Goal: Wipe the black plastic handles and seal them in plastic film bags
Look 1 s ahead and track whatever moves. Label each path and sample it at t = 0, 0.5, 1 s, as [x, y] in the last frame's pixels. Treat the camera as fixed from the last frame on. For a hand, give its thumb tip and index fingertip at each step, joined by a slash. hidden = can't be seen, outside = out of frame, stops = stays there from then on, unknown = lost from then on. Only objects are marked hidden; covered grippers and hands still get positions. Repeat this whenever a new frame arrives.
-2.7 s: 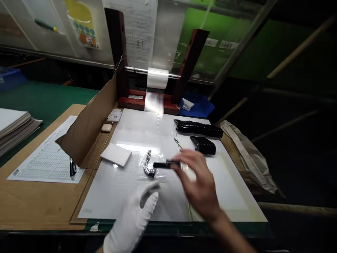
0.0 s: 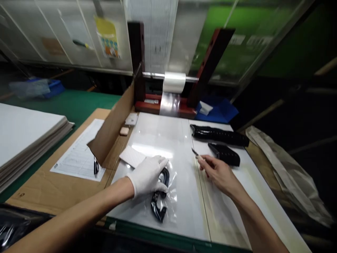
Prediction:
black curved plastic handle: [156, 207] [156, 197] [156, 197]
cream utility knife: [200, 160] [162, 136] [185, 143]
clear plastic film piece: [162, 191] [163, 178] [165, 179]
left hand: [168, 186]/[167, 165] [158, 147]/[162, 126] [159, 147]/[163, 128]
right hand: [201, 155]/[198, 157] [165, 135]/[162, 135] [183, 146]/[182, 145]

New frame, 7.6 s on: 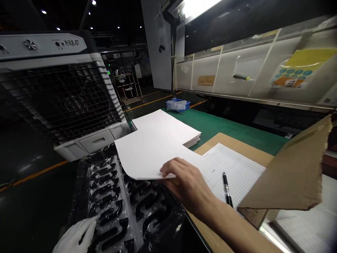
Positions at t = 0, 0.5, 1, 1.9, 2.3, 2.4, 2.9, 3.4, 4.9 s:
white sponge pad: hidden hidden hidden [316, 249] [316, 249] [316, 249] [316, 249] [316, 249] outside
large white sheet: [155, 153] [136, 195] [127, 204] [119, 193] [132, 200] [136, 202] [164, 215] [216, 242] [216, 242]
right hand: [162, 175]/[163, 174] [119, 247]/outside outside unknown

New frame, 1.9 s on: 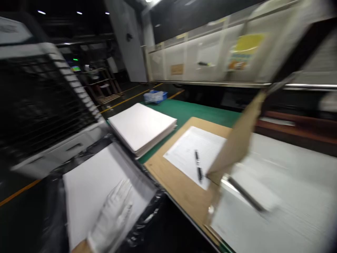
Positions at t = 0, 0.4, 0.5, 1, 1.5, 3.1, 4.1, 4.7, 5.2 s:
white sponge pad: [253, 188] [253, 188] [253, 188] [253, 188] [253, 188] outside outside outside outside
large white sheet: [103, 193] [120, 195] [124, 195] [145, 197] [164, 199] stops
left hand: [128, 202]/[129, 185] outside unknown

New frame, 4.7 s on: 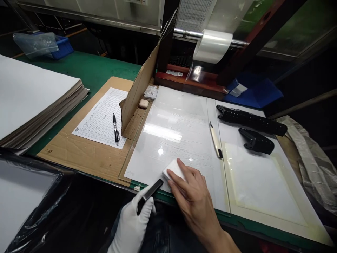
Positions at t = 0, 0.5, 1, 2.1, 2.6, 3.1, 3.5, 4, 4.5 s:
black curved plastic handle: [150, 193] [146, 192] hidden [156, 201] [154, 188] [154, 194] [149, 199] [157, 194] [141, 200]
white sponge pad: [174, 172] [166, 174] [170, 176] [170, 197] [175, 173] [175, 174] [169, 178] [183, 194] [156, 187]
left hand: [151, 195]/[153, 184] [136, 177]/[149, 175] unknown
right hand: [171, 186]/[163, 173] [169, 194]/[152, 185] [170, 194]/[159, 177] [181, 205]/[168, 188] [173, 192]/[166, 174] [173, 189]/[163, 175] [175, 192]/[164, 178] [197, 190]/[179, 173] [162, 204]/[150, 195]

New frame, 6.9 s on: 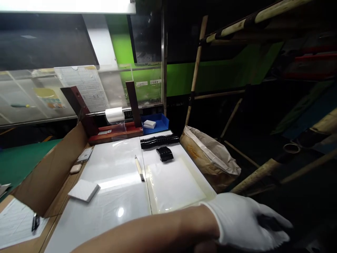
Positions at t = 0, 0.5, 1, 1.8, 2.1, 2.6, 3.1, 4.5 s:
black curved plastic handle: [271, 223] [164, 217] [99, 214] [98, 191] [113, 198] [113, 193] stops
roll of clear plastic film: [115, 115] [115, 115] [115, 115] [109, 119] [109, 119] [116, 116] stops

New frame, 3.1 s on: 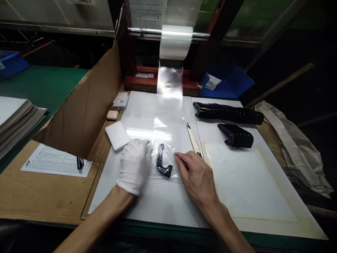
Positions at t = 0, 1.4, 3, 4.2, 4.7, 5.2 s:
black curved plastic handle: hidden [121, 237] [139, 223] [132, 235] hidden hidden
white sponge pad: [118, 136] [118, 136] outside [162, 198] [147, 215] [153, 210]
left hand: [150, 147]/[145, 145] outside/[121, 249] [133, 252]/[133, 229] [132, 242]/[138, 219] unknown
right hand: [180, 158]/[176, 155] [148, 226]/[145, 220] outside/[133, 233] [157, 220]/[144, 207] [151, 244]/[126, 240] [155, 238]/[139, 217]

